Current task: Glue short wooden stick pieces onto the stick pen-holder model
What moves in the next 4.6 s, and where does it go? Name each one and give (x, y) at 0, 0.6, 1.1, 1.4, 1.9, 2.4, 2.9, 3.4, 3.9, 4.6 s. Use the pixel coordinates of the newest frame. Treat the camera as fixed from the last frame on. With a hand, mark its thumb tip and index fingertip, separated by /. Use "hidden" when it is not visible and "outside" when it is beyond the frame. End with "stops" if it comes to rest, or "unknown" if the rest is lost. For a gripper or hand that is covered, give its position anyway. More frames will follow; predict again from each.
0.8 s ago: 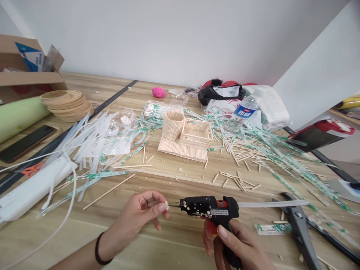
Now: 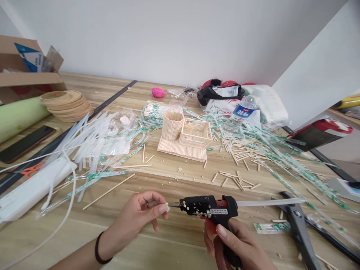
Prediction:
black hot glue gun: (215, 211) (229, 204) (232, 195) stops
small glued cluster of wooden bits: (167, 206) (161, 196) (156, 191) (157, 194) (157, 192) (161, 197) (162, 198) (162, 199) (162, 197) (160, 193)
tiny wooden stick piece: hidden hidden hidden hidden (169, 181) (166, 194) (163, 197) hidden hidden hidden
left hand: (171, 205)/(167, 208) (164, 194)/(162, 199) (158, 189)/(158, 194) (161, 191)/(159, 195) (158, 190)/(157, 194) (162, 195)/(161, 199) (163, 198)/(161, 201) (163, 198)/(162, 203) (164, 196)/(161, 203) (161, 192)/(159, 196)
right hand: (211, 221)/(208, 243) (217, 211)/(217, 215) (239, 201)/(244, 188) (195, 182)/(189, 186) (172, 175)/(168, 181) (165, 193)/(165, 197) (162, 197)/(162, 201) (162, 197)/(161, 198) (165, 194)/(162, 193) (192, 178)/(189, 179)

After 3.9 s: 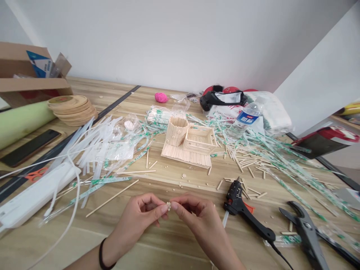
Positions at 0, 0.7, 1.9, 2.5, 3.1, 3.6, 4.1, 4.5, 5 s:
tiny wooden stick piece: hidden hidden (173, 190) (172, 192) (169, 203) hidden hidden hidden hidden
left hand: (171, 205)/(167, 212) (167, 200)/(165, 204) (169, 206)/(166, 211) (169, 204)/(167, 207) (168, 202)/(165, 206) (168, 204)/(166, 209) (168, 204)/(166, 210) (168, 205)/(166, 211) (169, 204)/(167, 208)
right hand: (172, 202)/(167, 202) (198, 185)/(194, 187) (178, 191)/(174, 192) (177, 194)/(172, 196) (169, 203)/(169, 202) (169, 206)/(169, 203) (169, 205)/(168, 204) (169, 205)/(168, 204) (171, 201)/(169, 206)

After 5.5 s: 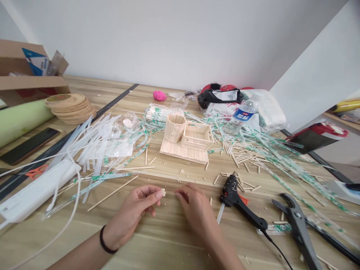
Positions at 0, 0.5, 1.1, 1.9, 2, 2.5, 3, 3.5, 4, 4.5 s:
black hot glue gun: (232, 196) (232, 196) (232, 196) (243, 191) (244, 191) (214, 205) stops
small glued cluster of wooden bits: (163, 193) (163, 193) (164, 194) (166, 196) (166, 196) (167, 198) (168, 200) stops
left hand: (165, 192)/(164, 195) (165, 193)/(164, 196) (165, 194)/(164, 197) (168, 196)/(167, 199) (168, 195)/(166, 199) (169, 198)/(167, 201) (170, 199)/(168, 202) stops
right hand: (180, 192)/(175, 196) (187, 193)/(179, 195) (189, 187)/(190, 193) unknown

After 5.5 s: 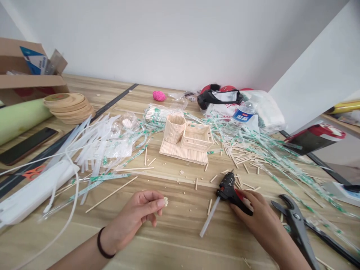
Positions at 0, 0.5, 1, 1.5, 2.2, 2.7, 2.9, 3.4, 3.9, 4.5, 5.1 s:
tiny wooden stick piece: (184, 193) (185, 193) (176, 200) (172, 204) hidden hidden hidden hidden hidden hidden hidden
left hand: (167, 202)/(165, 204) (169, 201)/(166, 206) (170, 202)/(168, 206) (171, 204)/(168, 208) (170, 204)/(167, 210) (169, 199)/(165, 209) (169, 202)/(165, 211) (168, 197)/(168, 209) stops
right hand: (237, 201)/(235, 190) (189, 191)/(183, 194) (175, 200)/(176, 201) (171, 205)/(173, 205) (171, 204)/(170, 204) (173, 204)/(170, 192) (169, 210)/(165, 195) (171, 209)/(167, 202) (171, 208)/(167, 195) (171, 204)/(169, 208) (171, 206)/(169, 212)

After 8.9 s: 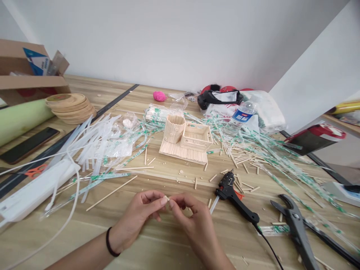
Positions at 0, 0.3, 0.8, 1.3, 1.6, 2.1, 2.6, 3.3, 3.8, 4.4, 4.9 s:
small glued cluster of wooden bits: (167, 198) (166, 198) (167, 200) (168, 201) (168, 201) (168, 199) (167, 199) (169, 202) (170, 203) stops
left hand: (169, 199)/(169, 202) (169, 199)/(169, 203) (170, 200)/(170, 204) (171, 202)/(170, 206) (171, 201)/(169, 205) (171, 200)/(170, 203) (170, 200)/(169, 203) (172, 202)/(170, 206) (174, 204)/(171, 210) stops
right hand: (171, 201)/(168, 206) (170, 202)/(166, 203) (171, 199)/(169, 205) (171, 198)/(172, 211) (170, 199)/(172, 211) (173, 200)/(170, 205) (172, 202)/(168, 206) (172, 199)/(175, 210) (175, 202)/(178, 211) (176, 203)/(181, 214) (176, 202)/(181, 213)

